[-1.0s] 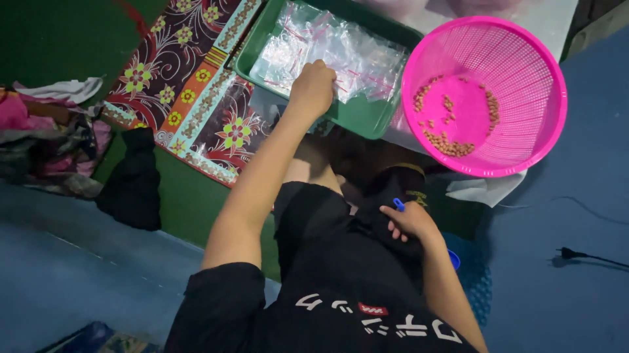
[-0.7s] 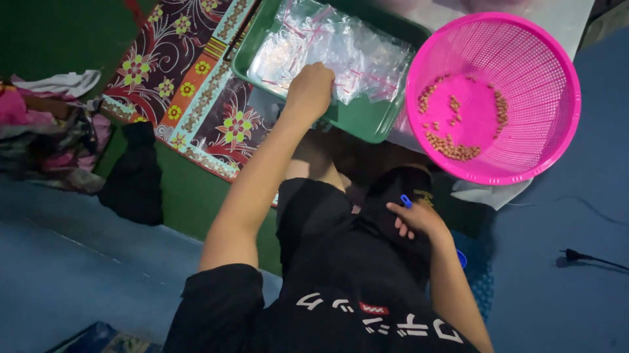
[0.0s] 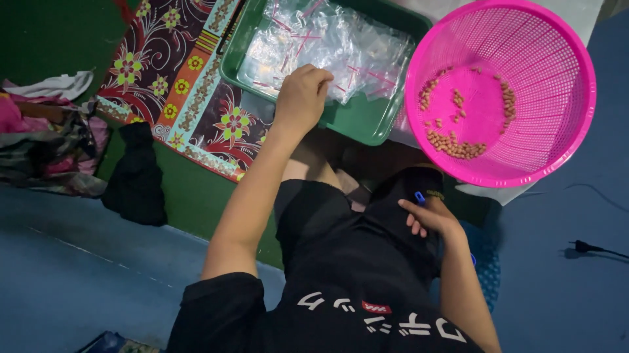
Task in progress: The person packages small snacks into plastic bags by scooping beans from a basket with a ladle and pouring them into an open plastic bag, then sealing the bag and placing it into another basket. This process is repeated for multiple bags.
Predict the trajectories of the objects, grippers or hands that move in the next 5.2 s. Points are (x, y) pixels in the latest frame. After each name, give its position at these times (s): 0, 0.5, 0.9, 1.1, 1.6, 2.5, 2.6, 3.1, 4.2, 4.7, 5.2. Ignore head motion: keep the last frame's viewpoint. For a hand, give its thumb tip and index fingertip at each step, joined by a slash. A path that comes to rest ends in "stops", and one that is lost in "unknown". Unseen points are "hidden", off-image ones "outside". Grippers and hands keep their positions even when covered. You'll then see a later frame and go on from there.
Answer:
blue plastic ladle: (422, 200) (415, 206) (436, 220) (424, 215) (423, 217) (419, 216) (419, 216) (413, 216) (400, 213) stops
small clear zip bag: (332, 86) (332, 91) (383, 178) (381, 200) (381, 203) (379, 202) (379, 202) (384, 190) (375, 204) stops
left hand: (326, 85)/(330, 78) (338, 91)/(333, 87) (366, 183)/(363, 176) (373, 203)/(373, 197) (375, 206)/(375, 203) (372, 204)/(375, 199) (373, 204)/(375, 200) (374, 210)/(372, 205) (364, 204)/(368, 202) (366, 213)/(370, 209) (365, 210)/(372, 214)
right hand: (403, 202)/(411, 225) (402, 207)/(406, 217) (392, 205)/(407, 170) (385, 202)/(385, 190) (389, 202)/(386, 200) (387, 201)/(385, 197) (386, 201)/(386, 197) (373, 211)/(384, 205) (378, 213)/(382, 212) stops

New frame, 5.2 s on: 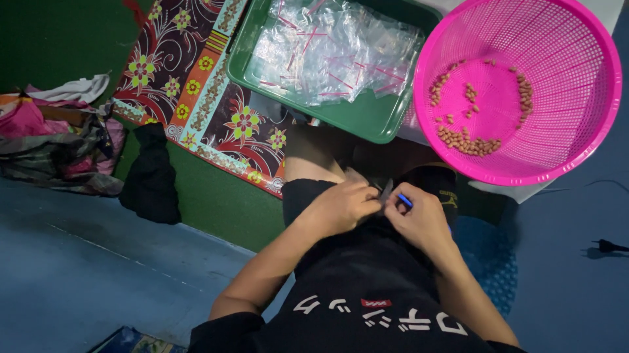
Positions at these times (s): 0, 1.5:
blue plastic ladle: (407, 202) (503, 138)
small clear zip bag: (384, 193) (369, 194)
left hand: (371, 202)/(378, 206) (360, 199)/(363, 192)
right hand: (389, 206)/(391, 206) (507, 165)/(517, 149)

